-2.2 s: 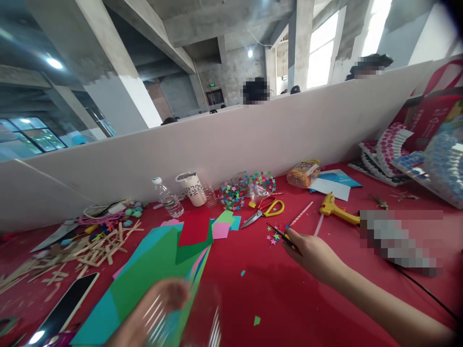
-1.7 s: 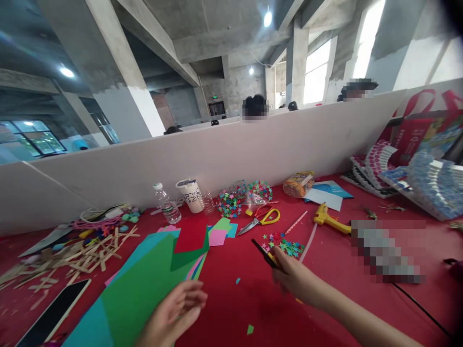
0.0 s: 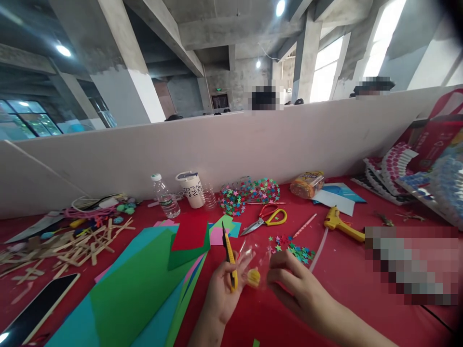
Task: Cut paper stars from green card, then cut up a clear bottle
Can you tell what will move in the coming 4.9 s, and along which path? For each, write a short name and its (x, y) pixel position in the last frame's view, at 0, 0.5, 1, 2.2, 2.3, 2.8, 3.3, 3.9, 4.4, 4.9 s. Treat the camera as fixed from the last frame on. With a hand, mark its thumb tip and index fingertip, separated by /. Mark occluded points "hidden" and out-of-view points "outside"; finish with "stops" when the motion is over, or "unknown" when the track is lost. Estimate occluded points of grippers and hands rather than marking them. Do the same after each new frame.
clear funnel-shaped bottle top: (255, 264) (261, 249) (261, 247) (263, 240) (263, 240) (235, 235) (231, 242) (254, 260) (244, 278) (185, 320)
yellow bottle cap: (253, 278) hidden hidden hidden hidden (236, 259) (241, 270) (256, 268) (265, 277) (231, 306)
yellow and black utility knife: (231, 262) (233, 248) (240, 258) (251, 251) (252, 255) (273, 263) (257, 271) (266, 258) (258, 264) (258, 264)
left hand: (236, 264)/(240, 254) (249, 269)/(244, 246) (244, 269)/(239, 247) unknown
right hand: (274, 283)/(267, 288) (282, 259)/(282, 262) (274, 247)/(277, 257) (254, 269)/(257, 275) (257, 263)/(263, 273) (275, 256)/(281, 265) (263, 278)/(258, 268) (267, 267)/(260, 270) (262, 260)/(265, 289) (222, 281)/(222, 317)

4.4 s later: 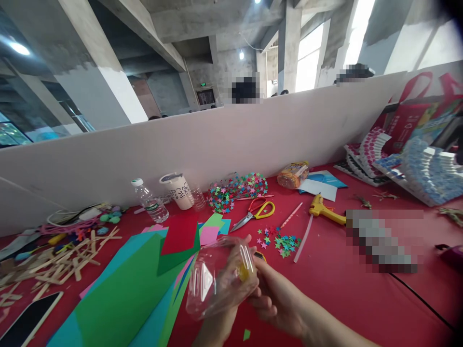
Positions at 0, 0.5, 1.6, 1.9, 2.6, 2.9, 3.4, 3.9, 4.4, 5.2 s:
clear funnel-shaped bottle top: (221, 278) (156, 316) outside hidden outside outside outside outside outside outside
yellow bottle cap: (245, 273) (209, 302) outside outside outside outside outside outside outside outside
left hand: (257, 276)/(251, 252) (213, 303)/(202, 270) outside outside outside outside unknown
right hand: (248, 255)/(250, 283) (205, 283)/(204, 318) outside outside outside outside outside outside outside unknown

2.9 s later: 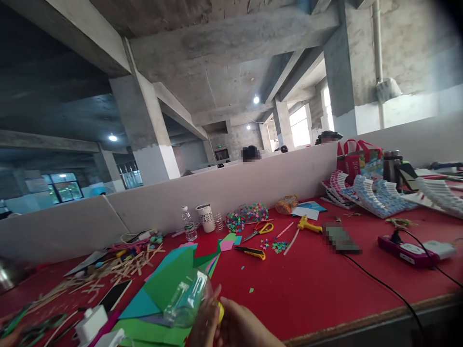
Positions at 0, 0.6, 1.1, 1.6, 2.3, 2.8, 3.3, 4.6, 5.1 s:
clear funnel-shaped bottle top: (190, 299) (203, 300) (202, 292) (189, 295) (201, 286) (167, 320) hidden (176, 310) (226, 271)
yellow bottle cap: (220, 312) (229, 310) (224, 297) (210, 313) (222, 302) (211, 293) (201, 286) hidden hidden
left hand: (217, 302)/(217, 296) (193, 308)/(172, 283) (186, 291)/(181, 286) (173, 291)/(166, 285) (190, 277)/(179, 271) (168, 311)/(144, 288) unknown
right hand: (219, 294)/(211, 326) (228, 297)/(226, 310) (220, 302)/(226, 300) (214, 297)/(209, 314) (226, 291)/(229, 294) (211, 305)/(210, 310) (218, 299)/(215, 315) (202, 315)/(203, 315) (237, 276)/(236, 254)

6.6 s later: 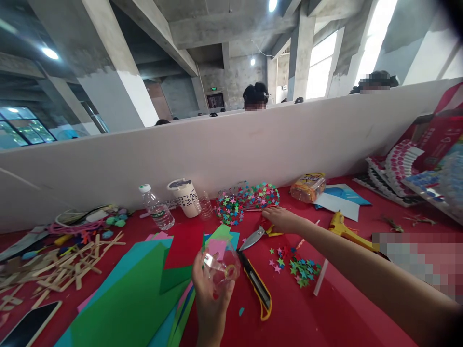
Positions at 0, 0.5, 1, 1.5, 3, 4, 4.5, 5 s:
clear funnel-shaped bottle top: (220, 267) (264, 291) (266, 274) (265, 279) (244, 289) (244, 294) (239, 290) (247, 290)
scissors with yellow and red handles: (263, 231) (289, 262) (299, 259) (301, 260) (295, 282) stops
left hand: (227, 273)/(201, 252) (276, 316)/(240, 261) (274, 304)/(252, 260) (268, 309)/(269, 276) (246, 282)/(227, 264) (245, 283)/(228, 268) (243, 282)/(226, 263) (244, 285)/(233, 261)
right hand: (264, 222)/(261, 217) (280, 274)/(287, 281) (288, 272)/(292, 278) (287, 273)/(292, 275) (296, 300)/(308, 296) (298, 298)/(307, 298) (299, 296)/(308, 296) (301, 297)/(309, 294)

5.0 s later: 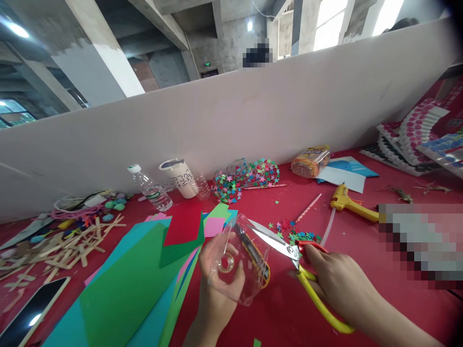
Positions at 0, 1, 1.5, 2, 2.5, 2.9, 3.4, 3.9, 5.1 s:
clear funnel-shaped bottle top: (239, 262) (245, 261) (246, 264) (230, 246) (232, 251) (227, 255) (230, 260) (227, 255) (226, 264)
left hand: (237, 258)/(223, 235) (238, 262)/(233, 239) (246, 269)/(235, 240) (240, 259)/(216, 230) (246, 269)/(218, 233) (244, 264)/(213, 235) (254, 268)/(215, 243) (244, 275)/(217, 234) (223, 298)/(221, 234)
right hand: (297, 267)/(305, 264) (297, 264)/(307, 264) (296, 263)/(310, 263) (297, 269)/(310, 270) (298, 270)/(309, 270) (295, 271)/(307, 270) (297, 269)/(304, 265) (297, 266)/(307, 265) (301, 274)/(314, 271)

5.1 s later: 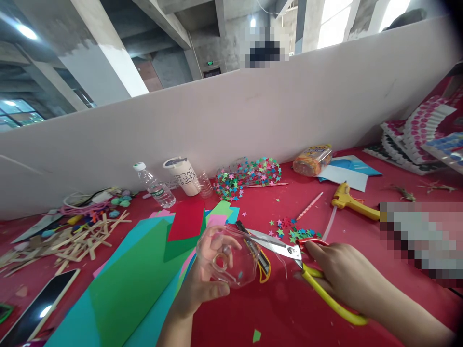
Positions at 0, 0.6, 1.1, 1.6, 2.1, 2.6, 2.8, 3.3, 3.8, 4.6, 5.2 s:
clear funnel-shaped bottle top: (228, 256) (229, 258) (235, 256) (229, 233) (233, 235) (252, 239) (246, 245) (238, 236) (242, 240) (245, 245) (244, 245)
scissors with yellow and red handles: (297, 254) (295, 255) (293, 253) (299, 249) (294, 256) (299, 252) (296, 252) (297, 240) (297, 240) (298, 244) (298, 244)
left hand: (225, 288)/(223, 229) (221, 291)/(226, 232) (216, 260)/(234, 235) (227, 241)/(232, 227) (245, 250)/(227, 223) (254, 258)/(229, 225) (253, 257)/(241, 240) (241, 247)/(226, 233) (241, 248)/(230, 234) (246, 252)/(238, 238) (244, 253)/(237, 238)
right hand: (300, 269)/(314, 266) (300, 269)/(315, 269) (299, 268)/(310, 269) (295, 258)/(309, 267) (291, 266)/(306, 276) (295, 260)/(308, 271) (293, 262)/(307, 272) (300, 255)/(309, 252) (302, 256)/(310, 248) (300, 259)/(316, 259) (305, 257)/(318, 259)

